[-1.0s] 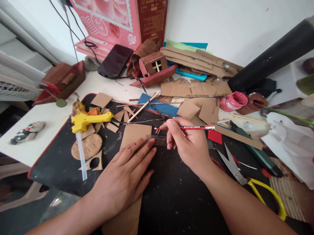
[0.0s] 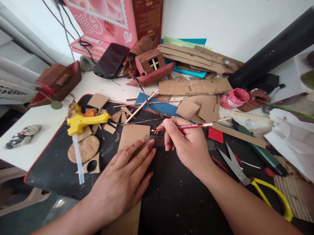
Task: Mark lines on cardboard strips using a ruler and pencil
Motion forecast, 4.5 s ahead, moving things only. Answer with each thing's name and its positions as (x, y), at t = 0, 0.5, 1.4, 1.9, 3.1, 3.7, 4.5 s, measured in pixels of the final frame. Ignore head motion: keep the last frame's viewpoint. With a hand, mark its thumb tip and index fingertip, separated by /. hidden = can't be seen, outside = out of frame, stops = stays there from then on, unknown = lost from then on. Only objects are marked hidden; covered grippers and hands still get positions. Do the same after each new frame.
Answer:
red pencil: (182, 127) (182, 126) (181, 127) (180, 126) (180, 127) (181, 128) (175, 131)
right hand: (162, 117)/(158, 132) (163, 117)/(160, 131) (161, 117)/(158, 132) (160, 118)/(158, 133) (160, 119)/(158, 132) (161, 119)/(158, 133) (155, 125)/(153, 137)

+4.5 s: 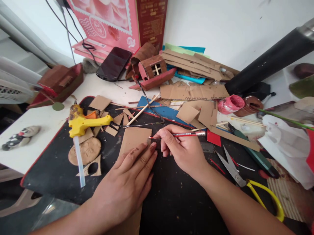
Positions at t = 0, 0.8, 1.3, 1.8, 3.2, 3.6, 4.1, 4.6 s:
red pencil: (177, 134) (177, 134) (177, 134) (177, 134) (179, 134) (181, 133) (183, 134) (184, 132)
left hand: (151, 173)/(159, 153) (150, 173)/(159, 153) (151, 173)/(159, 152) (151, 173)/(159, 152) (150, 172)/(160, 152) (149, 172)/(159, 153) (147, 173)/(157, 160) (145, 171)/(158, 161)
right hand: (158, 128)/(155, 140) (158, 128)/(155, 140) (159, 127)/(155, 140) (158, 128)/(156, 140) (160, 127)/(156, 140) (162, 124)/(158, 138) (165, 125)/(159, 138) (167, 123)/(161, 135)

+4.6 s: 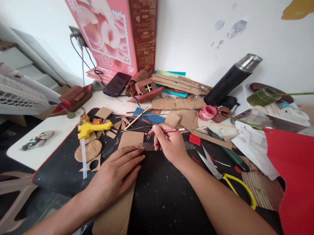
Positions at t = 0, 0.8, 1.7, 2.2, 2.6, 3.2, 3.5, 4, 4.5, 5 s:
clear plastic ruler: (151, 146) (152, 140) (152, 137) (152, 139) (149, 140) stops
left hand: (137, 165)/(147, 157) (142, 160)/(148, 146) stops

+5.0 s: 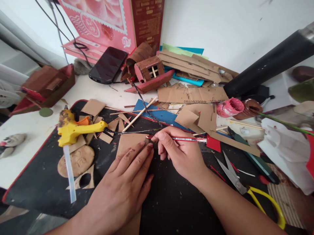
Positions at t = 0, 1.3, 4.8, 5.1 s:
clear plastic ruler: (156, 146) (156, 147) (164, 151) (164, 153)
right hand: (157, 131)/(155, 144) (156, 131)/(156, 145) (164, 130)/(158, 141) (166, 132)/(158, 141)

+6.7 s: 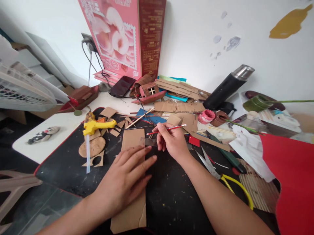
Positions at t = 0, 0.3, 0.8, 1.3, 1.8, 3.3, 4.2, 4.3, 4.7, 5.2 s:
red pencil: (167, 129) (166, 131) (164, 132) (163, 133) stops
clear plastic ruler: (153, 142) (152, 145) (152, 147) (150, 147) (148, 147) (149, 149) stops
left hand: (146, 171)/(156, 158) (145, 174)/(149, 172) (139, 166)/(149, 155) (139, 166)/(148, 158) stops
right hand: (156, 122)/(154, 133) (154, 124)/(153, 135) (154, 124)/(153, 136) (151, 125)/(150, 138) (148, 127)/(148, 141) (149, 127)/(149, 143) (152, 123)/(149, 140) (152, 123)/(149, 140) (151, 125)/(149, 141) (150, 126)/(149, 142)

